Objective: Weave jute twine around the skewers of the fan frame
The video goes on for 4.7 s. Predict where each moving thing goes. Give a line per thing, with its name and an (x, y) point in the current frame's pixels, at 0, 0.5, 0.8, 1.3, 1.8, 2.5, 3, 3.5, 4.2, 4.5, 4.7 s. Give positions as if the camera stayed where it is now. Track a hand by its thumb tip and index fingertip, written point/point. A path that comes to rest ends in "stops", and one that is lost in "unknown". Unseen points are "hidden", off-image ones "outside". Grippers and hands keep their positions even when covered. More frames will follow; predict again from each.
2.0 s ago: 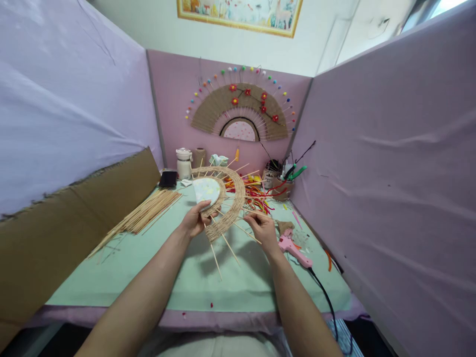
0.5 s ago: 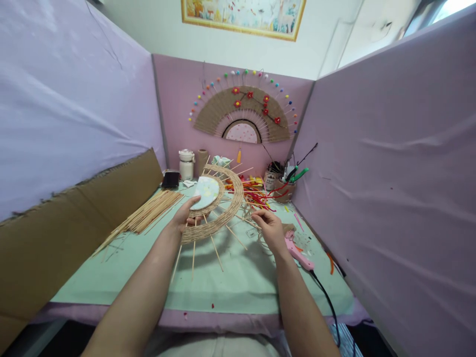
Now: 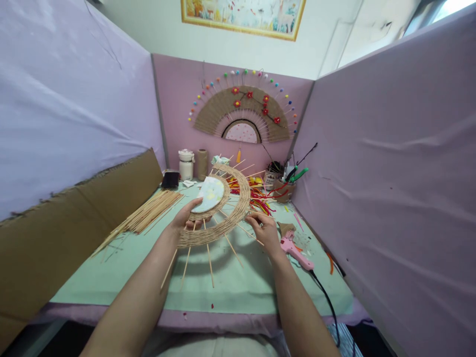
woven skewer fan frame: (220, 202) (219, 202) (219, 202) (219, 204) (225, 209) (231, 216) (229, 212) (223, 206) (176, 166) (182, 177) (183, 178)
loose jute twine: (251, 226) (252, 225) (254, 226) (262, 230) (267, 231) (265, 233) (265, 232) (260, 230) (254, 228) stops
left hand: (203, 200)/(214, 207) (203, 201)/(211, 207) (203, 201)/(210, 207) (203, 202)/(208, 210) (208, 207)/(213, 216) (213, 212)/(217, 212) (213, 204)/(220, 201) (218, 208)/(219, 198) (169, 186)/(158, 182) (172, 187)/(165, 183) (173, 188)/(169, 185)
right hand: (247, 217)/(246, 221) (255, 212)/(252, 214) (261, 210)/(258, 209) (277, 208)/(275, 208) (281, 205)/(280, 209) (267, 207)/(269, 202) (270, 207)/(267, 204) unknown

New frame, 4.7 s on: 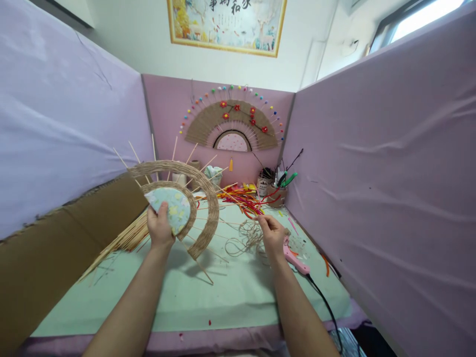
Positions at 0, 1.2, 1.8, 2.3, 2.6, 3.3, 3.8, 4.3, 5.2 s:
woven skewer fan frame: (176, 191) (177, 193) (177, 195) (188, 199) (199, 194) (180, 191) (174, 191) (172, 191) (181, 187)
loose jute twine: (249, 236) (247, 237) (240, 239) (240, 240) (242, 238) (239, 242) (236, 243) stops
left hand: (166, 201)/(162, 199) (166, 203)/(163, 202) (165, 206)/(163, 204) (177, 210)/(176, 207) (199, 213)/(203, 205) (192, 212)/(193, 202) (188, 211)/(189, 200) (186, 210)/(187, 199) (194, 203)/(199, 194)
right hand: (260, 216)/(256, 219) (255, 221)/(251, 224) (238, 238)/(227, 232) (236, 233)/(225, 245) (243, 225)/(233, 239) (245, 224)/(239, 226) (242, 228)/(240, 237) (237, 233)/(235, 240) (236, 231)/(231, 226)

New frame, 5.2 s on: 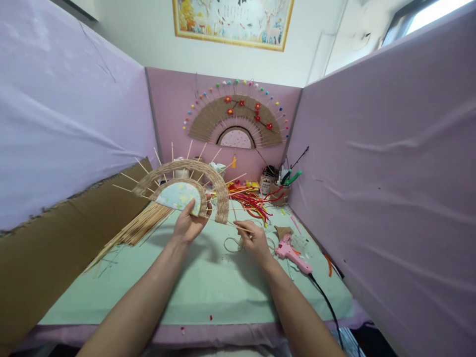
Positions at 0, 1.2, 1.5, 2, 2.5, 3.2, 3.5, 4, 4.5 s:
woven skewer fan frame: (184, 182) (194, 185) (191, 185) (192, 184) (190, 189) (190, 189) (191, 189) (193, 184) (202, 192)
loose jute twine: (237, 240) (237, 240) (228, 252) (244, 245) (239, 253) (238, 255) (239, 253) (244, 246) (239, 248)
left hand: (197, 199)/(202, 190) (211, 200)/(213, 194) (209, 200)/(209, 194) (213, 200)/(211, 195) (207, 200)/(206, 197) (205, 200)/(206, 196) (205, 199)/(206, 196) (212, 201)/(209, 198) (207, 203)/(210, 201)
right hand: (239, 228)/(233, 223) (236, 231)/(232, 230) (234, 242)/(230, 246) (265, 214)/(259, 217) (252, 224)/(250, 232) (242, 228)/(240, 238) (248, 225)/(247, 235) (266, 213)/(260, 218) (252, 218)/(250, 225)

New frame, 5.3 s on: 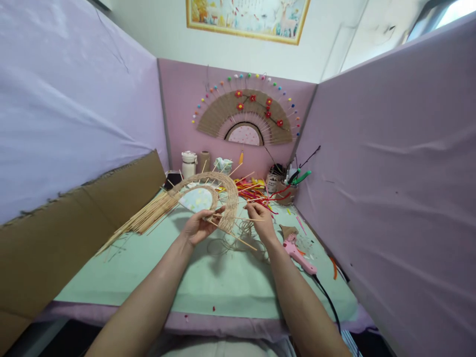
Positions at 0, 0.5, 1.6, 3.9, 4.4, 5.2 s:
woven skewer fan frame: (206, 191) (198, 188) (204, 194) (192, 191) (192, 191) (209, 198)
loose jute twine: (242, 232) (244, 233) (245, 235) (261, 199) (259, 202) (252, 212)
left hand: (213, 214)/(219, 205) (208, 212)/(209, 207) (203, 213)/(211, 205) (192, 226)/(207, 204) (194, 224)/(208, 202) (207, 215)/(219, 206)
right hand: (248, 205)/(244, 209) (254, 203)/(251, 207) (243, 215)/(242, 216) (264, 186)/(265, 187) unknown

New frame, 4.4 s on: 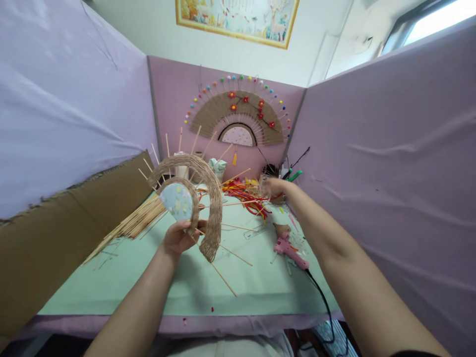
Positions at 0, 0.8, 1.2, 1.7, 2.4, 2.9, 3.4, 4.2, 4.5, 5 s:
woven skewer fan frame: (189, 191) (205, 198) (205, 194) (208, 194) (202, 190) (205, 192) (205, 194) (214, 201) (207, 205) (206, 206)
loose jute twine: (254, 201) (249, 211) stops
left hand: (192, 224)/(205, 202) (205, 215)/(216, 206) (204, 218)/(214, 212) (204, 215)/(216, 208) (202, 208)/(209, 206) (197, 205)/(205, 206) (193, 202)/(209, 209) (196, 204)/(207, 209) (190, 210)/(200, 213) (188, 211)/(196, 214)

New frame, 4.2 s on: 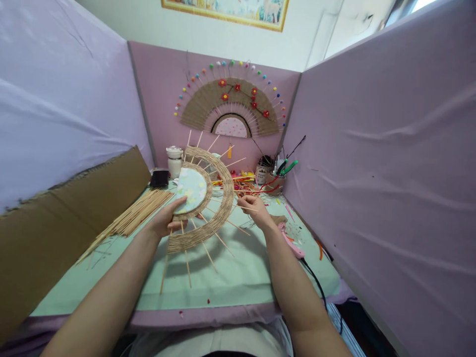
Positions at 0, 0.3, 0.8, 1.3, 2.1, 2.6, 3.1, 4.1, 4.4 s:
woven skewer fan frame: (206, 196) (199, 201) (198, 202) (197, 204) (205, 212) (206, 215) (206, 216) (212, 225) (215, 230)
loose jute twine: (242, 200) (240, 202) (243, 203) (246, 199) (244, 198) (246, 198) (253, 200) (256, 200) (251, 199)
left hand: (188, 200)/(199, 205) (182, 207)/(192, 209) (180, 208)/(189, 211) (181, 207)/(189, 209) (188, 215)/(198, 223) (188, 215)/(197, 226) (189, 215)/(197, 226) (192, 223)/(201, 234) (196, 229)/(202, 242)
right hand: (238, 200)/(240, 206) (235, 205)/(240, 211) (243, 207)/(245, 208) (248, 196)/(249, 199) (240, 198)/(242, 202) (243, 198)/(249, 205) (263, 190)/(263, 192) (267, 189)/(268, 188) (242, 195)/(243, 197)

